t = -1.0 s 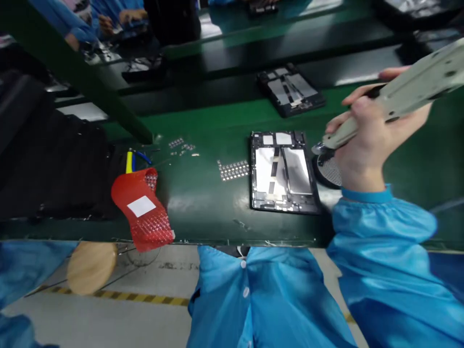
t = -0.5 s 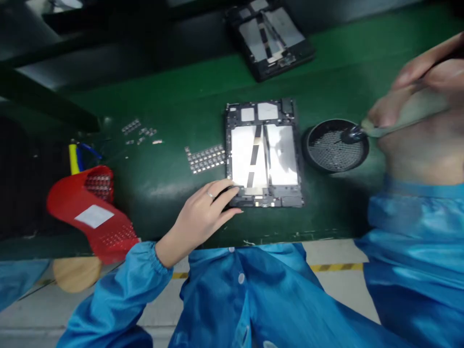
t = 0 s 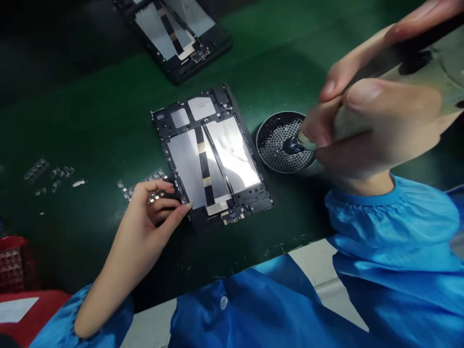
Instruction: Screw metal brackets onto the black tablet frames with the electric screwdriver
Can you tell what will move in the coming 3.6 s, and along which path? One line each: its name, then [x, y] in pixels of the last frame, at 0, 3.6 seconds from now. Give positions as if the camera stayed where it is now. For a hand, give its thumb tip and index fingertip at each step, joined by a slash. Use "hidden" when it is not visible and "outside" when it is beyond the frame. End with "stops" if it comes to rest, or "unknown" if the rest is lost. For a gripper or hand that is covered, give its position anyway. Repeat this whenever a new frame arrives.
grey electric screwdriver: [406, 92] [431, 87]
black tablet frame: [212, 158] [92, 69]
left hand: [188, 207]/[172, 190] [138, 105]/[95, 74]
right hand: [368, 84]/[380, 65] [305, 116]/[332, 74]

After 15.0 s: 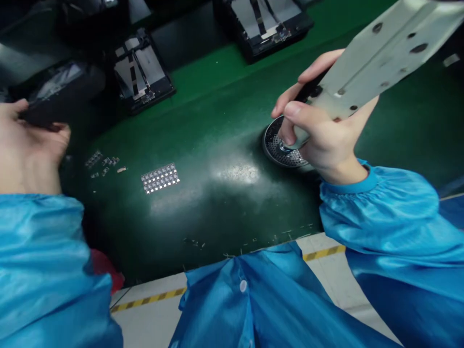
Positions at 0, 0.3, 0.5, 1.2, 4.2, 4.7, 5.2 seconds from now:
grey electric screwdriver: [366, 66] [310, 100] [303, 115] [312, 127] hidden [132, 195] [217, 131]
black tablet frame: hidden [136, 152] [199, 177] [210, 170] [194, 180] [199, 186] [201, 179]
strip of metal brackets: [160, 179] [160, 179] [160, 179] [160, 176] [148, 193] stops
right hand: [278, 114]/[295, 83] [247, 133]/[259, 104] [256, 131]/[263, 97] [254, 143]/[273, 103] unknown

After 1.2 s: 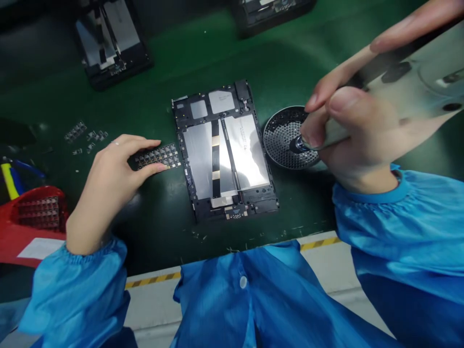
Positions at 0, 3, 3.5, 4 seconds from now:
grey electric screwdriver: [402, 92] hidden [123, 175] hidden
black tablet frame: [224, 153] [199, 164] [206, 172] [212, 163]
strip of metal brackets: [157, 158] [142, 177] stops
left hand: [164, 162]/[160, 142] [202, 190]/[190, 179] [204, 188]/[191, 175] [197, 192]/[183, 175]

